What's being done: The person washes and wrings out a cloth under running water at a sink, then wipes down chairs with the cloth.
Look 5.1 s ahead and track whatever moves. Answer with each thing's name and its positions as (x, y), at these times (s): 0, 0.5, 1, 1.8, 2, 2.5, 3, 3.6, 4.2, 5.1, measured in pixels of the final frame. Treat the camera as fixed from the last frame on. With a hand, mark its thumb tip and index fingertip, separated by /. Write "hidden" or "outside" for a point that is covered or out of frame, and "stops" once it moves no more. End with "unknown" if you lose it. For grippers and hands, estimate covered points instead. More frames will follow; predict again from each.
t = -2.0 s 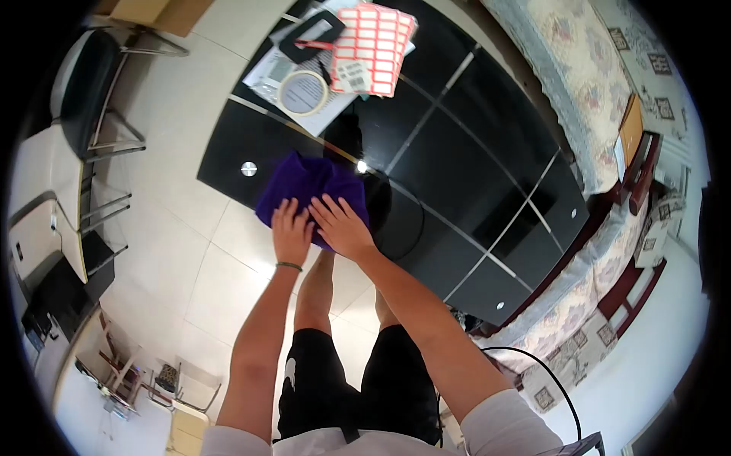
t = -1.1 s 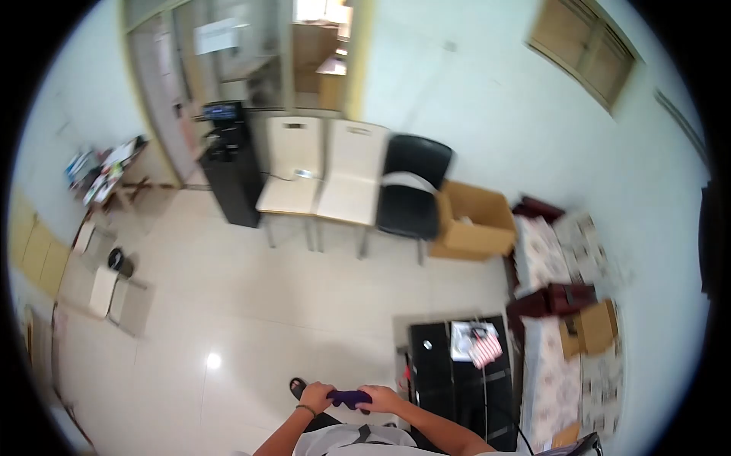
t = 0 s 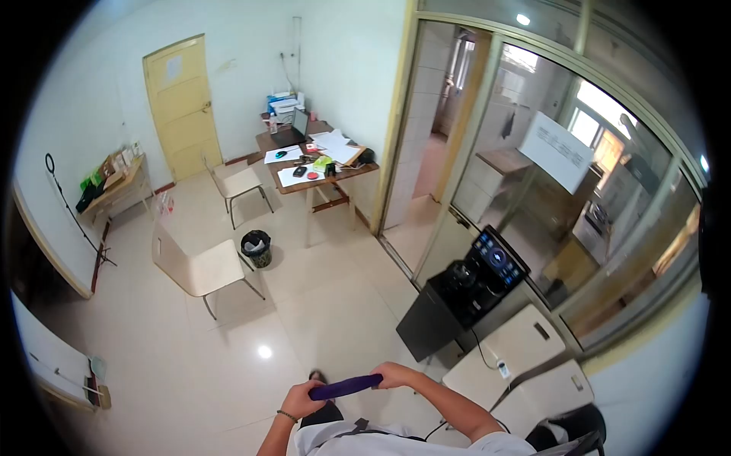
purple cloth: (345, 388) (352, 240) (376, 183) (417, 160) (433, 165) (460, 166) (492, 161) (534, 165) (547, 158) (531, 148)
left hand: (326, 401)/(324, 388) (330, 242)/(333, 237) (361, 181)/(363, 177) (416, 152)/(422, 152) (435, 159)/(440, 160) (462, 163)/(467, 166) (495, 157)/(498, 160) (529, 160)/(532, 162) (542, 158)/(542, 159) (530, 148)/(528, 149)
right hand: (375, 389)/(376, 385) (369, 248)/(372, 249) (389, 186)/(389, 194) (413, 167)/(411, 171) (427, 168)/(424, 171) (454, 164)/(451, 169) (487, 161)/(485, 165) (536, 168)/(537, 171) (549, 157)/(550, 158) (534, 147)/(534, 149)

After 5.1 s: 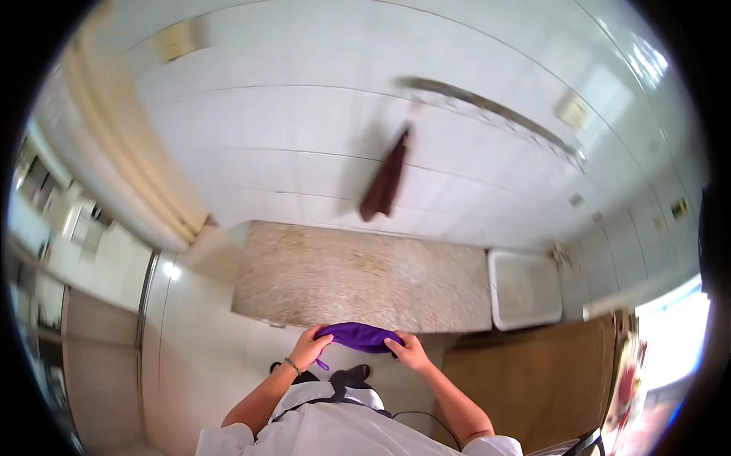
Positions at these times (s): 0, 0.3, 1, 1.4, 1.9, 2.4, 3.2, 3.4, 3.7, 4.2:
purple cloth: (358, 336) (225, 342) (120, 296) (114, 227) (146, 158) (192, 127) (250, 64) (269, 58) (275, 47) (280, 42)
left hand: (332, 336)/(333, 330) (203, 350)/(206, 346) (111, 309)/(113, 303) (104, 235)/(105, 228) (142, 151)/(146, 148) (198, 118)/(203, 119) (254, 62)/(256, 64) (266, 58)/(269, 58) (274, 47)/(275, 47) (279, 42)/(280, 42)
right hand: (387, 341)/(385, 345) (245, 340)/(251, 341) (126, 289)/(131, 291) (120, 224)/(126, 224) (147, 166)/(150, 172) (184, 133)/(187, 137) (235, 102)/(237, 110) (254, 95)/(254, 104) (279, 83)/(279, 90) (297, 66)/(298, 67)

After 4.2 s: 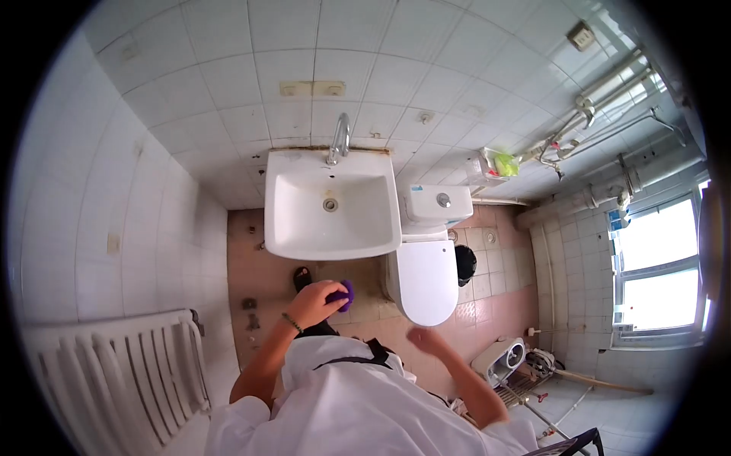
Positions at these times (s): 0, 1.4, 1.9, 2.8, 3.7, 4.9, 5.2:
purple cloth: (343, 296) (351, 183) (340, 183) (337, 171) (338, 177) (332, 180) (339, 185)
left hand: (344, 304)/(343, 294) (345, 170)/(346, 174) (334, 180)/(340, 185) (337, 161)/(342, 166) (326, 181)/(325, 184) (338, 170)/(345, 173) (330, 172)/(337, 175)
right hand: (408, 338)/(407, 336) (356, 175)/(344, 181) (333, 177)/(335, 170) (329, 166)/(334, 166) (346, 152)/(350, 145) (324, 175)/(330, 172) (339, 170)/(339, 175)

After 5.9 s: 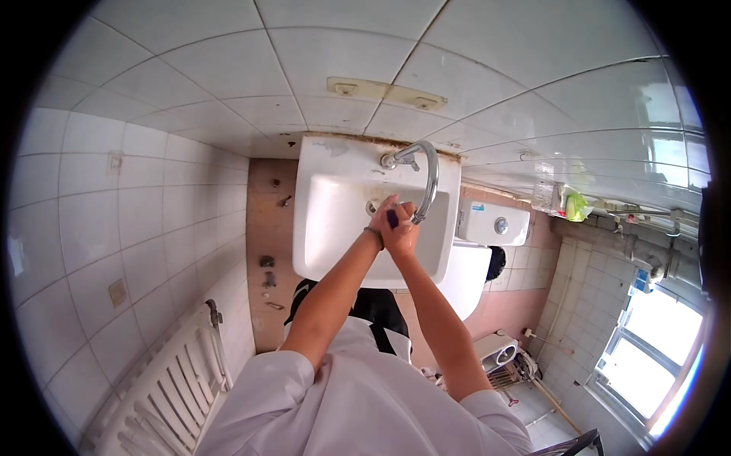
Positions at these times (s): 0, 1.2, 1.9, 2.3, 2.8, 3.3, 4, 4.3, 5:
left hand: (404, 205)/(408, 217) (388, 200)/(396, 206) (388, 196)/(399, 208) (386, 207)/(394, 215) (380, 200)/(389, 208) (385, 205)/(394, 208) (390, 201)/(400, 214) (389, 205)/(394, 210) (408, 219)/(410, 214)
right hand: (378, 214)/(387, 209) (386, 204)/(392, 209) (373, 229)/(380, 224) (397, 198)/(395, 208) (370, 240)/(373, 232) (402, 195)/(398, 202) (377, 221)/(386, 220) (404, 197)/(401, 203) (387, 212)/(395, 213)

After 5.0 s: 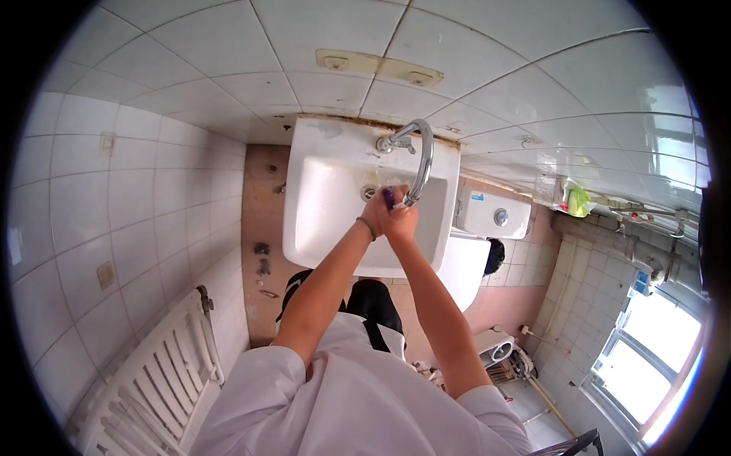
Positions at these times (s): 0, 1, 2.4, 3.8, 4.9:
left hand: (402, 204)/(405, 199) (391, 184)/(401, 191) (368, 181)/(382, 187) (383, 191)/(395, 199) (367, 192)/(376, 196)
right hand: (380, 195)/(388, 196) (382, 188)/(389, 185) (378, 218)/(381, 208) (384, 187)/(391, 196) (396, 184)/(395, 193)

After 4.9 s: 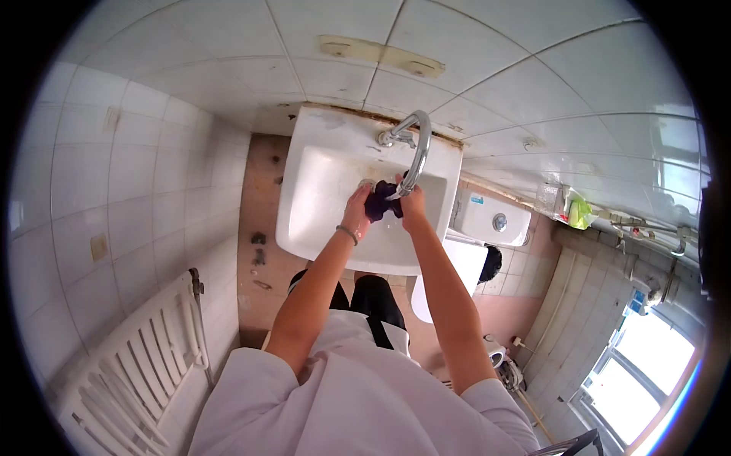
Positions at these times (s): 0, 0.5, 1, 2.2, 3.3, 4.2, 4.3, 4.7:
purple cloth: (383, 201) (378, 199) (384, 196) (394, 185) (402, 220) (386, 223) (391, 218) (425, 238)
left hand: (364, 184)/(372, 188) (380, 179)/(390, 183) (367, 185)/(376, 185) (388, 206)/(379, 199) (389, 225)/(391, 212) (385, 248)/(381, 235) (390, 240)/(380, 234) (428, 242)/(412, 249)
right hand: (394, 177)/(392, 186) (367, 210)/(376, 201) (385, 189)/(389, 184) (404, 140)/(407, 148) (401, 221)/(410, 203) (395, 200)/(400, 199) (398, 207)/(403, 200) (427, 232)/(432, 210)

